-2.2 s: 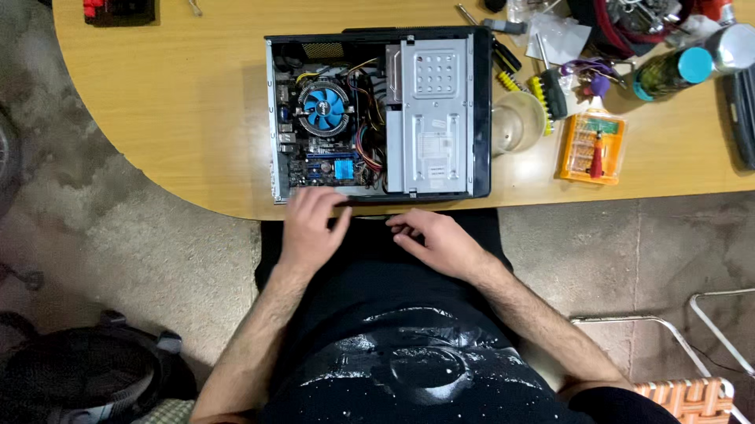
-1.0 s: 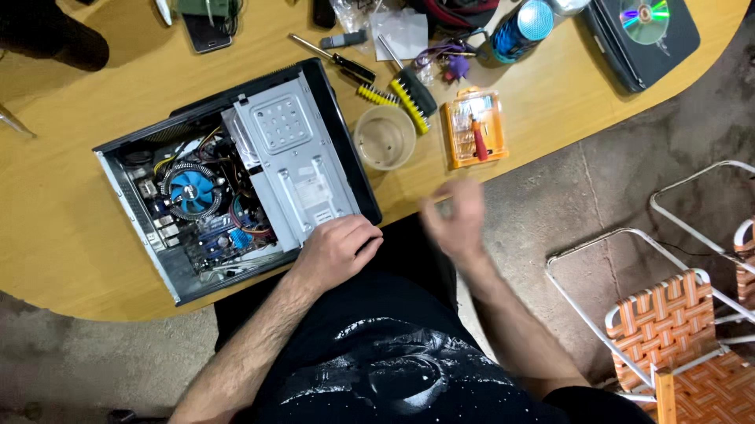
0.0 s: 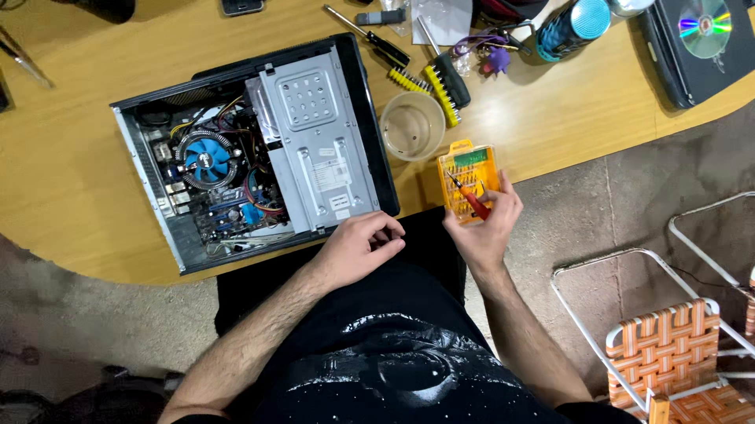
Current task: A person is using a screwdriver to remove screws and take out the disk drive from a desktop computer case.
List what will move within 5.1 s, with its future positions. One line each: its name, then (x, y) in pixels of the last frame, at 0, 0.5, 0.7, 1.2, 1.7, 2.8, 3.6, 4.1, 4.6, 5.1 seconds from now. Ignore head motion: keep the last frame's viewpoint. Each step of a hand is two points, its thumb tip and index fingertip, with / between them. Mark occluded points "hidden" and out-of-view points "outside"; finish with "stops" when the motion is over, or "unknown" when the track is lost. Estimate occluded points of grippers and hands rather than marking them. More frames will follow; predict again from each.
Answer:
orange screwdriver bit case: (470, 183) (343, 201) (314, 203) (296, 196) (295, 209) (315, 225) (447, 215) (432, 189) (414, 168) (407, 175)
red-orange screwdriver: (473, 200) (357, 231) (320, 230) (301, 224) (364, 192) (388, 218) (491, 224) (472, 192) (436, 189) (438, 187)
left hand: (400, 241)/(402, 235) (348, 225)/(341, 191) (319, 221)/(311, 193) (304, 217)/(296, 195) (285, 223)/(283, 202) (312, 232)/(304, 206) (437, 253)/(427, 183) (432, 256)/(432, 224) (430, 258)/(428, 227) (423, 262)/(425, 244)
right hand: (452, 212)/(482, 202) (339, 245)/(363, 225) (320, 240)/(333, 227) (298, 228)/(315, 221) (368, 205)/(361, 171) (364, 210)/(359, 218) (486, 209)/(478, 213) (469, 178)/(467, 183) (421, 176)/(428, 175) (419, 190)/(431, 171)

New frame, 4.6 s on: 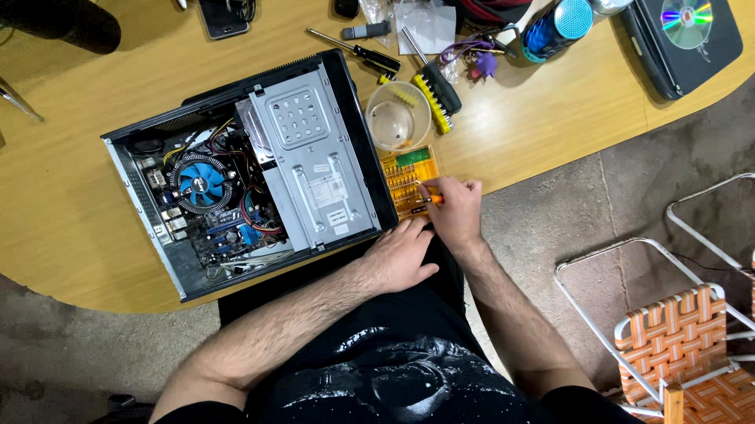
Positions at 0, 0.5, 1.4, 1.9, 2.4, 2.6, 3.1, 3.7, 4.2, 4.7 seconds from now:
red-orange screwdriver: (434, 199) (436, 196) (411, 195) (314, 297) (309, 270) (301, 268) (302, 255) (350, 273) (357, 248) (347, 257)
clear plastic cup: (398, 117) (398, 117) (381, 141) (263, 259) (173, 199) (173, 190) stops
left hand: (434, 268)/(429, 237) (427, 275)/(428, 256) (318, 247)/(321, 241) (252, 276)/(238, 259) (168, 228)/(151, 216) (170, 217)/(152, 208) (273, 261)/(276, 248) (301, 275)/(305, 272) (313, 264)/(313, 256) (308, 259)/(304, 246)
right hand: (418, 187)/(426, 186) (418, 201)/(428, 181) (404, 181)/(398, 195) (300, 278)/(293, 279) (298, 282)/(297, 262) (293, 280)/(294, 262) (306, 255)/(302, 257) (343, 278)/(346, 265) (346, 250)/(351, 242) (336, 259)/(338, 248)

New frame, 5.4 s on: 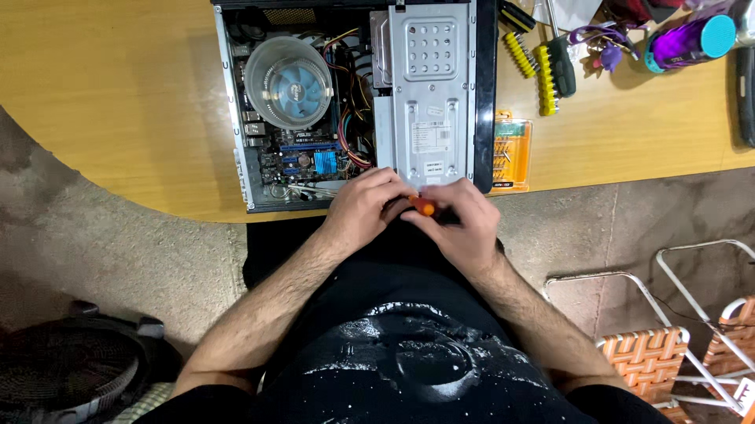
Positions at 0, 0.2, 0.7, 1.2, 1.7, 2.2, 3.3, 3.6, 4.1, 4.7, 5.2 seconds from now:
red-orange screwdriver: (422, 206) (420, 204) (422, 206) (423, 200) (423, 199) (419, 198) (419, 193) (421, 192) stops
left hand: (410, 202)/(411, 198) (407, 200)/(411, 195) (422, 206)/(443, 191) (440, 217)/(437, 200) (442, 208)/(424, 196) (438, 210)/(414, 199) (438, 205)/(425, 191) (429, 205)/(424, 205) (427, 205)/(422, 198) (402, 194)/(397, 191) (403, 199)/(395, 194)
right hand: (405, 212)/(421, 191) (409, 210)/(424, 194) (416, 204)/(409, 200) (414, 206)/(428, 195) (413, 204)/(426, 166) (407, 214)/(422, 167) (408, 208)/(413, 154) (424, 209)/(411, 163) (423, 209)/(413, 152) (421, 195)/(417, 177) (416, 193)/(414, 167)

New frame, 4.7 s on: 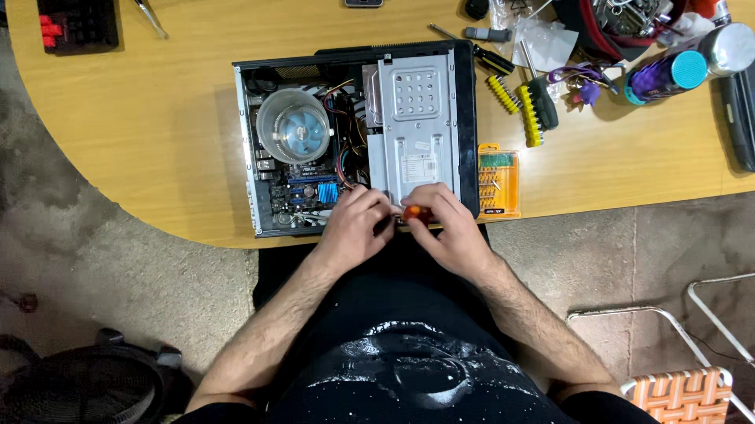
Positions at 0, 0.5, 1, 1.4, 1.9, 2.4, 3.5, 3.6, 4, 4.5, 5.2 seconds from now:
red-orange screwdriver: (415, 213) (410, 211) (434, 197) (427, 196) (423, 193) (448, 102) (395, 18) (400, 15) (405, 14) (403, 19) (400, 24)
left hand: (395, 220)/(391, 217) (398, 225)/(391, 221) (390, 213)/(388, 206) (305, 144)/(299, 139) (296, 136)/(293, 135) (413, 161)/(404, 142) (392, 13)/outside (403, 12)/outside (412, 11)/(395, 8) (421, 11)/(405, 11) (370, 226)/(355, 214)
right hand: (410, 219)/(405, 203) (404, 217)/(400, 194) (430, 200)/(437, 174) (428, 199)/(430, 177) (424, 196)/(426, 174) (441, 107)/(462, 78) (396, 42)/(394, 29) (394, 37)/(404, 30) (387, 36)/(397, 20) (390, 47)/(400, 19) (386, 41)/(405, 32)

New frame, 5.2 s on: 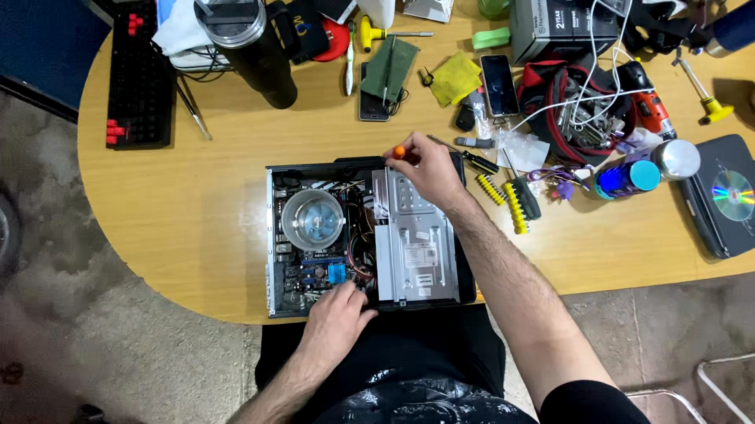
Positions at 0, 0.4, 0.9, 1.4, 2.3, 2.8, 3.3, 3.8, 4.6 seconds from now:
red-orange screwdriver: (400, 152) (391, 174) (390, 166) (390, 164) (391, 162) (384, 160) (385, 164) (396, 167) (393, 162)
left hand: (374, 315)/(361, 304) (379, 309)/(371, 309) (398, 173)/(383, 167) (397, 164)/(396, 158) (404, 164)/(385, 160) (403, 162)/(382, 157) (400, 168)/(385, 161) (397, 170)/(390, 161) (380, 157)/(385, 144)
right hand: (389, 163)/(404, 158) (378, 185)/(392, 178) (390, 179)/(389, 175) (387, 175)/(391, 175) (387, 174)/(389, 160) (380, 179)/(390, 159) (395, 179)/(388, 151) (389, 179)/(385, 160) (385, 176)/(386, 168)

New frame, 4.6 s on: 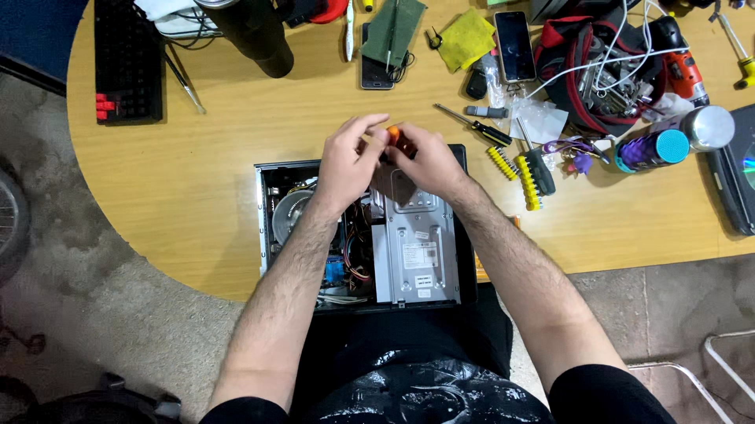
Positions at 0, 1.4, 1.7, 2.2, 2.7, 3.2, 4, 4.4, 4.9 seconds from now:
red-orange screwdriver: (396, 137) (441, 170) (441, 170) (443, 171) (448, 170) (444, 173) (427, 218) (451, 257) (533, 225)
clear plastic cup: (290, 216) (290, 216) (290, 216) (290, 216) (290, 216) (290, 243) (341, 248) (413, 253) (524, 195)
left hand: (382, 131)/(388, 117) (390, 155)/(388, 154) (390, 158)/(386, 157) (326, 218)/(324, 212) (326, 250)/(322, 246) (317, 256)/(308, 253) (355, 265)/(356, 263) (399, 268)/(401, 266) (419, 279)/(421, 269)
right hand: (389, 151)/(390, 142) (428, 178)/(429, 167) (429, 178)/(429, 167) (433, 179)/(433, 172) (438, 178)/(436, 167) (437, 182)/(434, 174) (419, 236)/(403, 215) (430, 269)/(430, 251) (507, 222)/(518, 218)

